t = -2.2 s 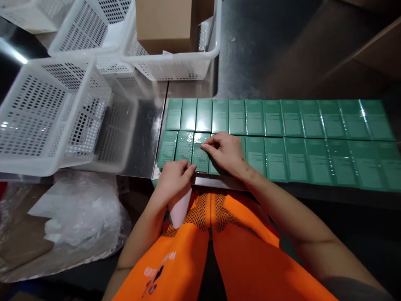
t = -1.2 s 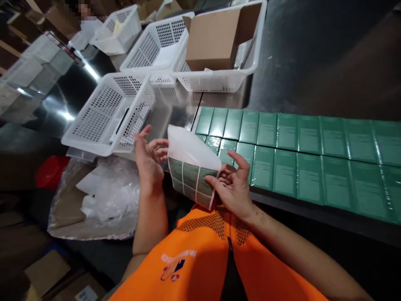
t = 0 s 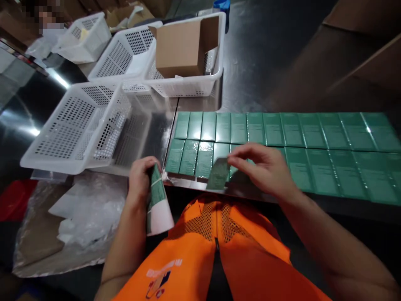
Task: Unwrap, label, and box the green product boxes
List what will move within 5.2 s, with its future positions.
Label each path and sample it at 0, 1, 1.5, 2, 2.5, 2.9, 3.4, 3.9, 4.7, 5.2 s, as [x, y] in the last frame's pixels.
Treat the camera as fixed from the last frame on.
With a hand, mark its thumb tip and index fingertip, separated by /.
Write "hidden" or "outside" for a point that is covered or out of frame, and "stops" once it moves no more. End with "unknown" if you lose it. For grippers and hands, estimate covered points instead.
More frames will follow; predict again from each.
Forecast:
label backing sheet: [159, 205] [200, 213] [201, 217] [199, 187] [196, 190] [213, 227] [216, 226] [217, 227] [211, 182] [205, 173]
green label sticker: [218, 175] [220, 165] [221, 165] [227, 160] stops
green label sticker: hidden hidden hidden hidden [241, 200] [251, 164] [241, 166] stops
green label sticker: hidden hidden hidden hidden hidden hidden hidden hidden [222, 165] [255, 205]
left hand: [155, 161]/[159, 171] [220, 173]/[210, 183] [216, 175]/[210, 183] [177, 145]/[177, 165] [173, 138]/[188, 148] [240, 175]/[232, 183] [235, 176]/[227, 186] [234, 178]/[228, 187] [209, 145]/[209, 156] [204, 146]/[195, 138]
right hand: [228, 158]/[229, 159] [223, 152]/[225, 154] [223, 155]/[228, 141] [208, 180]/[208, 171] [256, 195]/[257, 194] [252, 152]/[252, 151] [242, 155]/[243, 157] [242, 156]/[248, 149] [226, 171]/[217, 169] [277, 241]/[266, 231]

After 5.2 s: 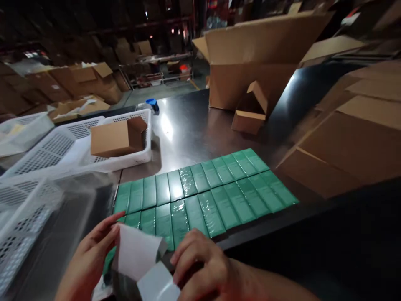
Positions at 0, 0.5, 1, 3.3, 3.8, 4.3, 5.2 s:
label backing sheet: [135, 255] [170, 241] outside [120, 244] [123, 248] [128, 254] [144, 278]
group of green product boxes: [195, 196] [195, 196] [195, 196] [189, 198] [179, 197] [190, 197] [190, 197]
green label sticker: [158, 284] [202, 214] [192, 217] [175, 219] stops
left hand: [128, 224]/[125, 214] [174, 218]/[175, 214] [189, 230]/[188, 234] [117, 211]/[121, 213] unknown
right hand: outside [204, 199]/[206, 197] [191, 203]/[193, 202] [255, 168]/[259, 167] [251, 172]/[255, 168] [123, 288]/[146, 219] [171, 240]/[168, 240]

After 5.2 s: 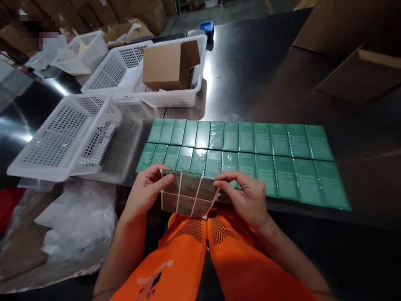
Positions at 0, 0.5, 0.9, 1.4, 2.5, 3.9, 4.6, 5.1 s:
label backing sheet: [189, 194] [174, 218] [198, 230] [205, 228] [214, 188] [226, 236] [233, 190] [233, 176]
green label sticker: hidden [251, 191] [232, 175] [226, 173] [222, 167] stops
green label sticker: hidden hidden hidden hidden [208, 231] [240, 176] [236, 169] [236, 169]
left hand: [174, 175]/[168, 176] [193, 162]/[196, 170] [227, 183]/[220, 190] [225, 182]/[218, 190] [196, 145]/[193, 160] [242, 184]/[237, 192] [235, 153]/[231, 154] [235, 155]/[216, 142]
right hand: [216, 179]/[214, 178] [258, 176]/[259, 173] [237, 163]/[237, 163] [231, 161]/[233, 163] [237, 230]/[237, 240] [249, 165]/[253, 166] [245, 177]/[240, 172] [242, 225]/[241, 222]

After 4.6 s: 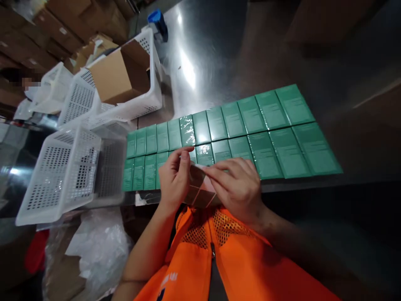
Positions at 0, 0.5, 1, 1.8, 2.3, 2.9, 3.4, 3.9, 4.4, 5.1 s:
label backing sheet: [200, 188] [202, 172] [210, 168] [223, 231] [227, 232] [207, 199] [157, 194] [128, 218] [113, 197] [109, 188]
green label sticker: hidden [187, 188] [275, 152] [235, 161] [233, 165] [241, 155] [241, 155] [241, 155] hidden hidden
green label sticker: hidden hidden hidden hidden hidden hidden hidden hidden [99, 206] [134, 145]
left hand: [190, 150]/[195, 150] [191, 152]/[180, 141] [203, 141]/[205, 136] [246, 173]/[240, 184] [242, 175]/[237, 188] [188, 141]/[191, 153] [125, 147]/[113, 142] [119, 195]/[116, 182] [93, 180]/[95, 180] [127, 150]/[128, 160]
right hand: [210, 171]/[203, 168] [211, 224]/[215, 220] [372, 135]/[364, 133] [251, 144]/[250, 143] [242, 148]/[245, 149] [233, 196]/[239, 152] [179, 204]/[173, 181] [150, 185]/[145, 182] [88, 200]/[92, 203] [121, 137]/[131, 137]

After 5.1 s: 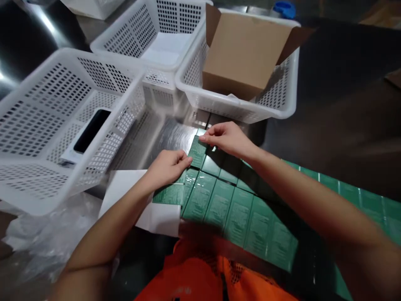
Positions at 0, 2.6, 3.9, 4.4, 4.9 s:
label backing sheet: [147, 203] [131, 283] [164, 208] [177, 209] [184, 231]
green label sticker: hidden hidden [218, 162] [210, 169] [210, 169]
left hand: [193, 159]/[184, 169] [128, 207]/[141, 209] [205, 164]/[198, 173] [184, 141]/[182, 147] [193, 173]/[188, 154]
right hand: [197, 138]/[204, 143] [334, 224]/[322, 209] [217, 146]/[222, 150] [209, 173]/[215, 161] [208, 198]/[199, 199]

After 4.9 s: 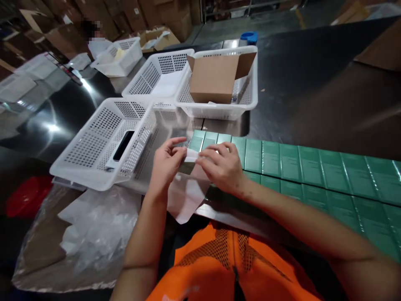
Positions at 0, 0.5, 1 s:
label backing sheet: [188, 186] [171, 193] [192, 189]
green label sticker: [192, 156] [229, 151] [223, 151]
left hand: [188, 148]/[185, 140] [194, 147]/[196, 149] [219, 155]/[216, 163]
right hand: [199, 163]/[196, 166] [236, 138]/[240, 138] [227, 142]/[227, 143]

